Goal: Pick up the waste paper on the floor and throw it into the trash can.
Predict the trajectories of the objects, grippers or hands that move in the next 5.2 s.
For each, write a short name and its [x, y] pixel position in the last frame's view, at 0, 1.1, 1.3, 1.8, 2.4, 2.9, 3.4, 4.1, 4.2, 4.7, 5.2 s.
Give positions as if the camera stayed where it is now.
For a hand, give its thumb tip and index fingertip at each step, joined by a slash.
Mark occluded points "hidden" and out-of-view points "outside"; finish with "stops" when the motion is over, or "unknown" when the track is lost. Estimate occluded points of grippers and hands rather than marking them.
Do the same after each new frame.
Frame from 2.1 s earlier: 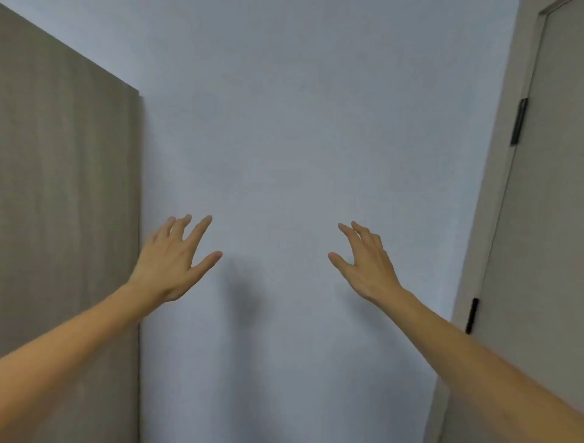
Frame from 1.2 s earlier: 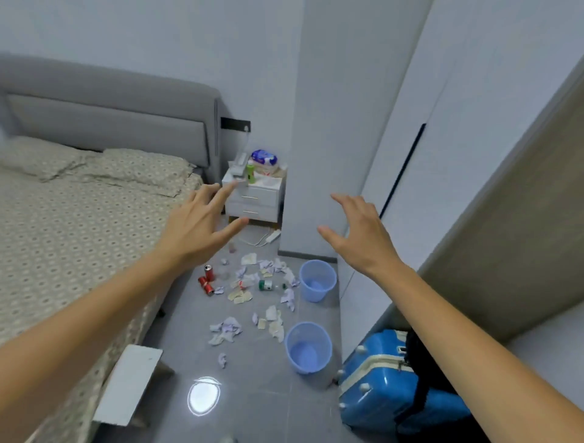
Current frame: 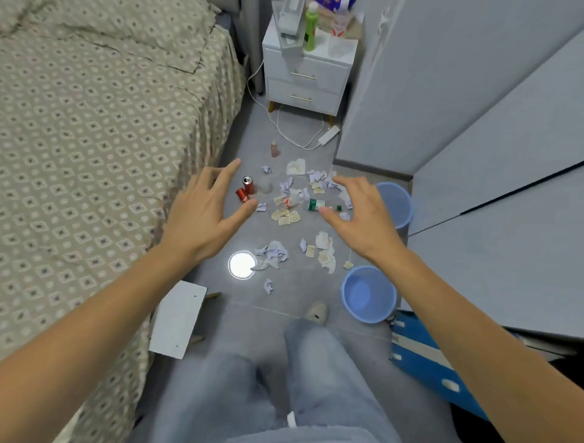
crumpled white tissue: [261, 265] [261, 265] [264, 262] [272, 265] [347, 259] hidden hidden hidden hidden hidden hidden
crumpled lavender and white paper wad: [276, 253] [276, 253] [273, 255] [287, 257] [372, 276] [368, 292] [354, 289] stops
small crumpled paper ball: [268, 287] [268, 287] [268, 287] [268, 287] [268, 287] [268, 287] [268, 287] [305, 277] [312, 275] [347, 266] hidden
white tissue with yellow scrap: [327, 259] [327, 259] [327, 259] [327, 259] [327, 259] [327, 259] [327, 259] [325, 257] [323, 260] [365, 280] [354, 283]
left hand: [253, 197]/[236, 156] [266, 257]/[266, 241] [265, 270]/[266, 250] [263, 265]/[269, 259] [343, 258]/[345, 255] [360, 288]/[372, 280] [298, 269]/[297, 262] [270, 284]/[283, 282] [281, 278]/[290, 275] [350, 269]/[354, 265] [352, 270]/[355, 265]
right hand: [322, 205]/[334, 179] [283, 260]/[282, 245] [282, 263]/[272, 249] [292, 259]/[292, 254] [373, 281]/[374, 282] [364, 296]/[378, 291] [316, 259]/[317, 254] [323, 264]/[325, 258] [323, 265]/[323, 261] [364, 283]/[365, 280] [364, 280]/[367, 277]

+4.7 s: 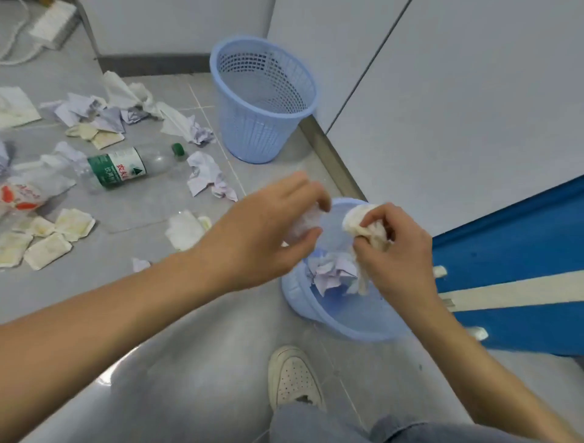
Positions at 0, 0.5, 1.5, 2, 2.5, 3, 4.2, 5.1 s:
white tissue with yellow scrap: [367, 230] [337, 264] hidden hidden hidden hidden hidden hidden
folded white tissue: [186, 230] [186, 230] [192, 243] [236, 200] [365, 298] hidden hidden hidden
small yellow paper scrap: [271, 243] [271, 243] [271, 243] [271, 243] [271, 243] [271, 243] [198, 213] hidden
yellow paper packet: [47, 251] [47, 251] [47, 251] [47, 251] [47, 251] [47, 251] [123, 242] hidden
left hand: [318, 226]/[322, 207] [315, 229]/[309, 216] [173, 284]/[170, 278] [181, 232]/[177, 230] [388, 272]/[368, 257] [141, 231]/[139, 232] [122, 247]/[111, 242] [216, 201]/[210, 188]
right hand: [363, 243]/[365, 232] [355, 236]/[357, 222] [199, 247]/[195, 236] [235, 209]/[238, 196] [374, 276]/[383, 254] [225, 230]/[227, 209] [208, 222]/[190, 211] [271, 215]/[262, 194]

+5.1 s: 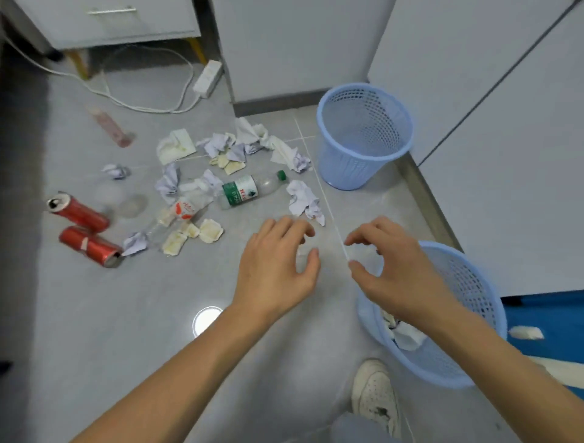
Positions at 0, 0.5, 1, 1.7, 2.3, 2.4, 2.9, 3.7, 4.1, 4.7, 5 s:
small crumpled lavender paper: [134, 244] [134, 244] [134, 244] [134, 245] [134, 246] [130, 247] [229, 217] hidden hidden hidden hidden
yellow paper scraps: [210, 230] [210, 230] [210, 230] [210, 230] [183, 242] [188, 244] [306, 243] [418, 246] hidden hidden hidden
long crumpled lavender paper: [305, 201] [305, 201] [305, 201] [305, 201] [305, 201] [305, 201] [305, 201] [305, 201] [305, 201] [300, 219] [305, 236]

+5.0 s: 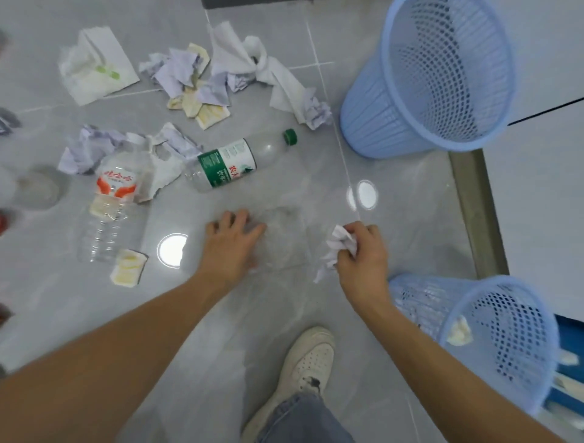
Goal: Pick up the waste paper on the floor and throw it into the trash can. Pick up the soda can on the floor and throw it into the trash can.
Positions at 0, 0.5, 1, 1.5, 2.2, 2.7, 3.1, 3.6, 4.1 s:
long crumpled lavender paper: [338, 248] [534, 359] [538, 357] hidden hidden hidden hidden hidden hidden
clear plastic bag: [278, 237] [468, 353] hidden hidden hidden hidden hidden hidden hidden
dented red soda can: outside outside outside outside outside outside outside [440, 57] hidden
open red soda can: outside outside outside outside outside [63, 169] [226, 96] [471, 103] [429, 109]
left hand: [252, 270]/[255, 235] [458, 365]/[464, 353] [495, 383]/[500, 337] [190, 326]/[197, 301] outside outside unknown
right hand: [348, 255]/[339, 240] [552, 372]/[560, 351] [575, 400]/[575, 369] [316, 291]/[312, 260] outside outside outside [510, 70]/[531, 40] [468, 98]/[475, 68]

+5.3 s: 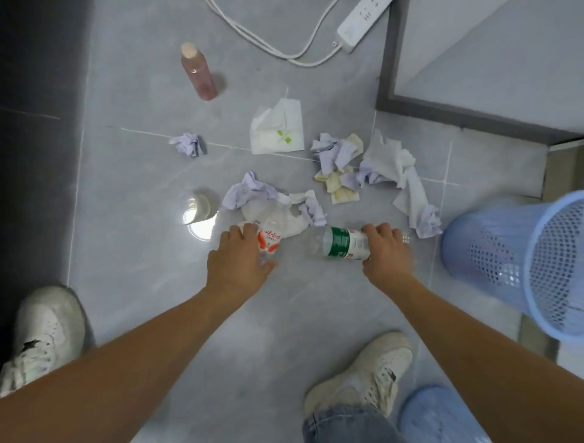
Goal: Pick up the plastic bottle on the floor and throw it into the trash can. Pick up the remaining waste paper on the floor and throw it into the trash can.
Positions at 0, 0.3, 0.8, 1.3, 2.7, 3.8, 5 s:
clear plastic bottle with orange label: [267, 238] [267, 245] [567, 266] [563, 251] hidden [561, 247] [561, 247]
plastic bottle with green label: [352, 244] [366, 261] outside outside hidden [541, 287] [541, 287]
crumpled lavender paper: [248, 191] [248, 191] [248, 191] [248, 191] [258, 187] [335, 327] hidden
wrinkled white tissue: [290, 213] [290, 213] [290, 213] [290, 213] [284, 210] [378, 331] outside
left hand: [277, 260]/[252, 232] [280, 274]/[253, 249] outside outside [252, 243]/[273, 192] [327, 378]/[369, 369] outside
right hand: [367, 264]/[368, 234] [373, 294]/[389, 267] outside outside [265, 244]/[282, 194] [387, 362]/[395, 366] outside

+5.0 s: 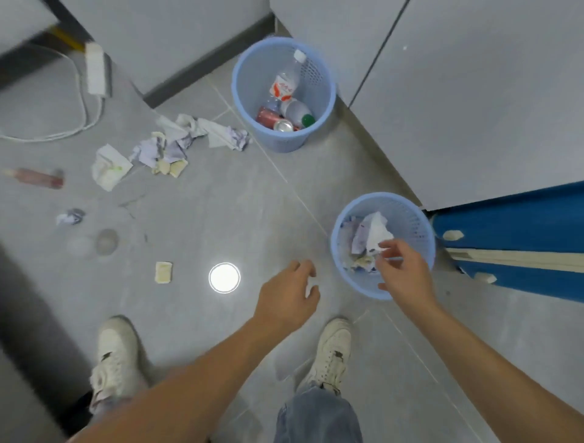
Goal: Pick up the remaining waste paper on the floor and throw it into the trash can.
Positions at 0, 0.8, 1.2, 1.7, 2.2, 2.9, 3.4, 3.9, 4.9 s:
yellow paper packet: [163, 272] [166, 268] [151, 238] [134, 231] [165, 234] hidden hidden hidden hidden
bunch of lavender and yellow paper: [151, 151] [151, 151] [151, 151] [160, 161] [218, 213] [373, 246] hidden hidden hidden
yellow paper packet: [178, 168] [178, 168] [178, 168] [178, 168] [178, 168] [178, 168] [178, 168] [178, 168] [241, 191]
yellow paper packet: hidden [184, 210] [184, 210] [184, 210] [184, 210] [184, 210] [184, 210] [184, 210] [243, 211]
white tissue strip with lavender wad: [224, 135] [224, 135] [224, 135] [224, 135] [224, 135] [224, 135] [224, 135] [211, 132] [286, 198]
left hand: [318, 284]/[314, 274] [161, 275]/[157, 260] [147, 241]/[138, 238] [127, 236]/[120, 232] [163, 240]/[153, 235] [345, 241]/[335, 221] [193, 207]/[186, 198] [197, 218]/[188, 181] [238, 212]/[245, 202]
right hand: [379, 258]/[380, 249] [202, 246]/[197, 239] [170, 192]/[159, 170] [162, 173]/[158, 162] [217, 220]/[216, 211] [381, 242]/[388, 232] [244, 204]/[243, 185] [208, 153]/[206, 116] [280, 200]/[275, 195]

